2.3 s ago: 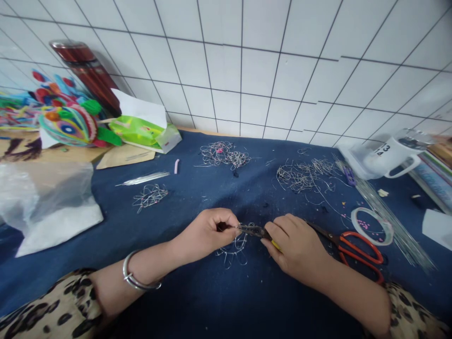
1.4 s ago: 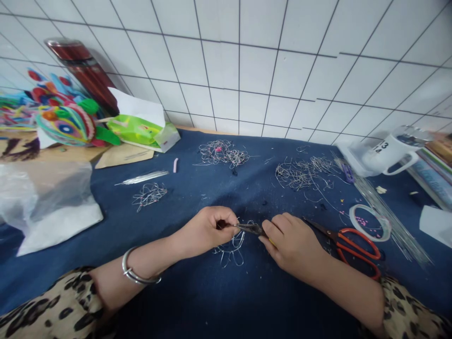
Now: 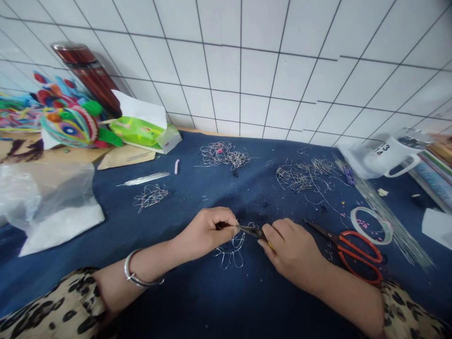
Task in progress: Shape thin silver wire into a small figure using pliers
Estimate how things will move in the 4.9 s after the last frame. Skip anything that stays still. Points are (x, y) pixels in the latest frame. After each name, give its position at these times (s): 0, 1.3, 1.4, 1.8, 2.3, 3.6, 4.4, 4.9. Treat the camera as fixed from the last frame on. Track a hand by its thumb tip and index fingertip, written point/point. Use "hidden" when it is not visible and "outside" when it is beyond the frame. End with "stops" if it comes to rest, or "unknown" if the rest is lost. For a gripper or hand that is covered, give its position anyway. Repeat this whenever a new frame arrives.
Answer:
yellow-handled needle-nose pliers: (259, 234) (261, 235) (261, 235) (261, 234) (260, 234) (267, 226) (263, 239) (263, 238)
looped silver wire figure: (232, 245) (231, 246) (231, 246) (230, 246) (230, 247) (230, 254) (224, 264) (224, 264)
left hand: (238, 228)/(235, 236) (238, 227)/(238, 233) (238, 228)/(238, 232) (237, 227)/(236, 234) (235, 227)/(235, 234) (242, 234)/(243, 239) (238, 245)/(238, 249) (238, 244)/(237, 250)
right hand: (265, 242)/(263, 231) (263, 242)/(262, 237) (263, 243)/(262, 237) (264, 241)/(264, 234) (264, 242)/(264, 234) (267, 233)/(265, 223) (264, 249)/(260, 237) (266, 245)/(262, 234)

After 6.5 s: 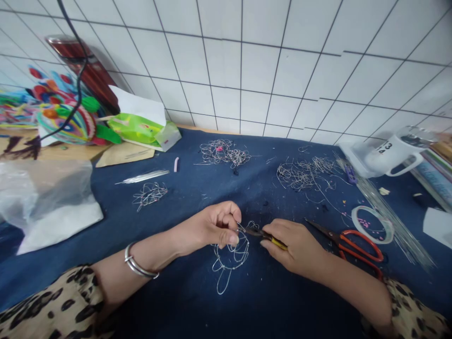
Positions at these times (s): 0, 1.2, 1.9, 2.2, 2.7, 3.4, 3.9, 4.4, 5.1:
looped silver wire figure: (230, 256) (232, 246) (231, 246) (231, 245) (233, 246) (234, 240) (237, 239) (238, 238) (239, 242)
left hand: (240, 240)/(239, 222) (241, 228)/(240, 233) (240, 228)/(238, 234) (240, 226)/(238, 233) (242, 229)/(241, 235) (239, 223)/(237, 231) (240, 223)/(239, 230) (241, 223)/(240, 230) (243, 225)/(244, 232)

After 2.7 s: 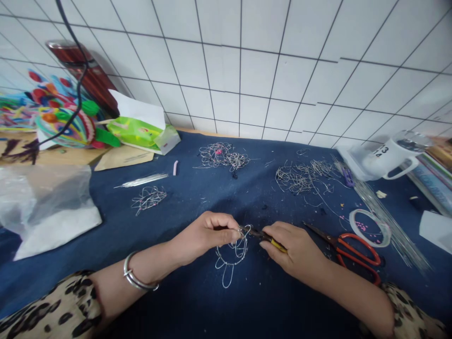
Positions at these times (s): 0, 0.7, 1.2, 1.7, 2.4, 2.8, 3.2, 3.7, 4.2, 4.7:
looped silver wire figure: (232, 251) (233, 245) (236, 243) (237, 243) (237, 246) (236, 250) (235, 247) (236, 243) stops

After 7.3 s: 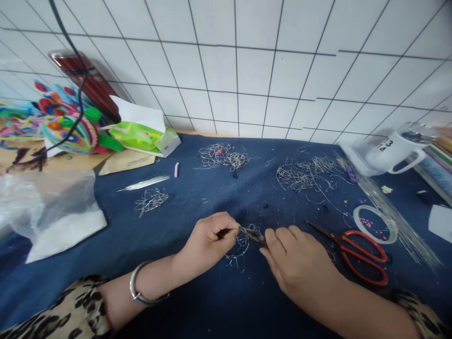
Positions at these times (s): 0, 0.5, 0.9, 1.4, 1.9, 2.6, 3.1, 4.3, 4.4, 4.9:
right hand: (267, 251)/(265, 237) (278, 254)/(265, 233) (270, 243)/(266, 229) (268, 243)/(265, 242) (268, 244)/(262, 236) (268, 241)/(264, 232) (268, 245)/(264, 233) stops

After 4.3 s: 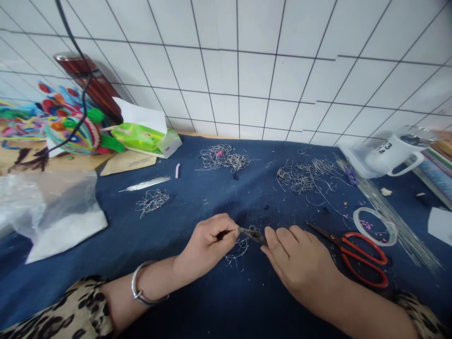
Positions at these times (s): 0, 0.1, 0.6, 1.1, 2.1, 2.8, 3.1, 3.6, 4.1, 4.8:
yellow-handled needle-nose pliers: (262, 238) (263, 238) (265, 238) (264, 239) (261, 243) (267, 236) (269, 237) (270, 235) (269, 235) (270, 231)
left hand: (239, 231)/(239, 241) (238, 231)/(239, 240) (237, 231)/(238, 240) (238, 231)/(240, 239) (235, 233)/(239, 241) (241, 231)/(243, 237) (243, 231)/(246, 234) (243, 231)/(245, 235) (244, 235)/(247, 234) (243, 230)/(243, 233)
right hand: (269, 250)/(265, 231) (268, 250)/(265, 233) (268, 249)/(264, 236) (267, 253)/(263, 237) (266, 256)/(264, 234) (269, 248)/(266, 234) (270, 247)/(268, 246) (271, 242)/(267, 236) stops

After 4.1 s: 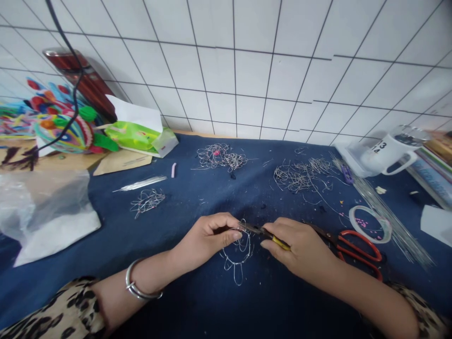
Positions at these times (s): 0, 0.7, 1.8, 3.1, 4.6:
yellow-handled needle-nose pliers: (266, 234) (267, 230) (253, 227) (254, 226) (255, 225)
looped silver wire figure: (237, 249) (237, 247) (244, 252) stops
right hand: (266, 242)/(261, 234) (265, 239)/(263, 235) (252, 242)/(253, 242) (255, 234)/(254, 238) (256, 233)/(257, 238)

